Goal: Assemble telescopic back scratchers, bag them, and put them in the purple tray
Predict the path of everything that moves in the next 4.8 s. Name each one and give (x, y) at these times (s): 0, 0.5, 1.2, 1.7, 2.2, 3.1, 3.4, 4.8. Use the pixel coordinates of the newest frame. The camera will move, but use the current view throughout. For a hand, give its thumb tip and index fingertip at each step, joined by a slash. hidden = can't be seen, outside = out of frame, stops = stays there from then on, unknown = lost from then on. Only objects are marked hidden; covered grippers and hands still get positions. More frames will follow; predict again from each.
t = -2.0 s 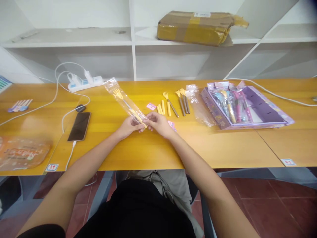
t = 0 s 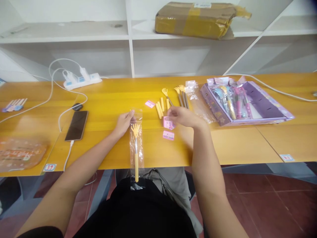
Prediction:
pink label card: (168, 122) (139, 118) (144, 111) (145, 110) (144, 112) (146, 118) stops
left hand: (135, 110)/(134, 120) (138, 112)/(140, 117) (143, 120)/(145, 117) (142, 121)/(145, 117) (142, 120)/(144, 116) (144, 122)/(144, 113) (145, 125)/(147, 114) (145, 121)/(144, 118)
right hand: (164, 119)/(168, 117) (143, 115)/(146, 115) (147, 112)/(149, 108) (149, 110)/(151, 107) (149, 113)/(148, 107) (149, 112)/(149, 105) (148, 111)/(150, 107) (145, 119)/(144, 115)

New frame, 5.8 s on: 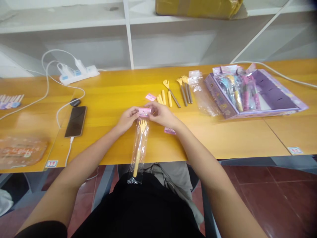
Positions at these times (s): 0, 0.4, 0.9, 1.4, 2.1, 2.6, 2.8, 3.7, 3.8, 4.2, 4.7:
yellow back scratcher in clear bag: (139, 145) (142, 128) (211, 49) (234, 91) (243, 87) stops
pink label card: (144, 112) (136, 96) outside (232, 65) (235, 62) stops
telescopic metal rod with yellow claw: (171, 94) (171, 94) (171, 94) (171, 94) (170, 89) (174, 91) (181, 85) (151, 105) (151, 106) (155, 107) (184, 92)
yellow handle sleeve: (170, 99) (170, 99) (170, 99) (170, 99) (170, 99) (173, 95) (179, 90) (154, 108) (153, 110) stops
left hand: (143, 113)/(142, 111) (140, 111)/(137, 107) (130, 102)/(133, 103) (133, 104)/(137, 106) (138, 114)/(137, 109) (139, 114)/(139, 111) (139, 115)/(139, 111) (149, 121)/(145, 117) (148, 120)/(145, 118) (149, 121)/(145, 122) (147, 119)/(145, 121)
right hand: (146, 116)/(144, 108) (143, 112)/(144, 111) (203, 68)/(197, 60) (244, 91)/(244, 92) (173, 95)/(177, 95) (174, 99)/(176, 98) (176, 96)/(178, 99) (141, 111)/(143, 117) (145, 107)/(144, 116) (157, 95)/(154, 108) (201, 73)/(190, 88)

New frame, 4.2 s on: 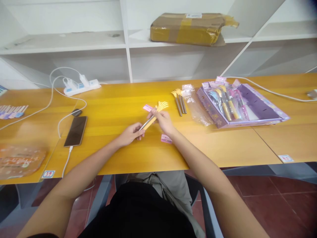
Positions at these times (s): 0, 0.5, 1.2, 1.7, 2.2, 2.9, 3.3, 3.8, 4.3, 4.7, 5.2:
telescopic metal rod with yellow claw: (151, 118) (177, 105) (175, 106) (175, 106) (175, 107) (174, 110) (173, 108) (172, 108) stops
right hand: (153, 107)/(151, 119) (192, 89)/(183, 101) (186, 90)/(179, 101) (186, 91)/(180, 102) (186, 91)/(179, 102) (183, 92)/(176, 103) (185, 93)/(177, 102) (183, 94)/(175, 103) (179, 94)/(172, 103) stops

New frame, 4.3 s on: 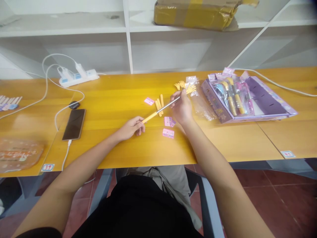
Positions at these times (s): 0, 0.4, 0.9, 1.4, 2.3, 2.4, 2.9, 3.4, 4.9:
telescopic metal rod with yellow claw: (175, 100) (174, 101) (175, 100) (174, 101) (171, 102) (171, 102) (169, 103) (167, 104) (162, 106)
right hand: (184, 86)/(175, 96) (184, 86)/(175, 96) (184, 86)/(175, 97) (181, 86)/(172, 99) (180, 89)/(168, 102) (178, 89)/(168, 102) (174, 91)/(165, 104) (172, 94)/(162, 106) (164, 100)/(154, 109)

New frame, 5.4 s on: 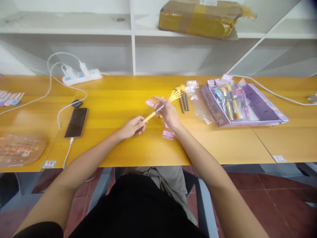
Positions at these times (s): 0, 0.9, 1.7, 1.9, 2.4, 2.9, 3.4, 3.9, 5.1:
telescopic metal rod with yellow claw: (165, 104) (159, 129) (168, 138) (168, 138) (167, 140) (160, 135) (157, 135) (157, 135) (172, 142)
yellow handle sleeve: (149, 118) (140, 130) (98, 135) (99, 135) (98, 136) (138, 135) (138, 135) (138, 136) (97, 138)
left hand: (146, 122)/(145, 124) (139, 134)/(136, 134) (98, 137)/(98, 137) (99, 138)/(99, 138) (94, 138)/(94, 139) (132, 137)/(130, 139) (135, 137)/(132, 139) (134, 138)/(132, 140) (93, 138)/(91, 143)
right hand: (171, 99)/(155, 101) (170, 129)/(165, 127) (231, 144)/(225, 137) (229, 144)/(225, 135) (234, 146)/(232, 142) (183, 138)/(176, 133) (168, 137)/(162, 134) (167, 137)/(165, 138) (242, 147)/(237, 144)

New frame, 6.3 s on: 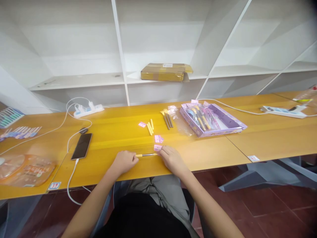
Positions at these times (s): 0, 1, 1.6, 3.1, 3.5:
telescopic metal rod with yellow claw: (152, 154) (160, 151) (159, 148) (156, 154) (162, 156)
yellow handle sleeve: (137, 156) (95, 155) (113, 153) (96, 155) (101, 159)
left hand: (135, 157)/(132, 161) (89, 155)/(89, 160) (113, 153)/(111, 158) (98, 156)/(93, 162) (98, 159)/(95, 165)
right hand: (159, 153)/(158, 154) (219, 146)/(217, 147) (194, 146)/(192, 144) (207, 152)/(205, 152) (218, 154)/(217, 152)

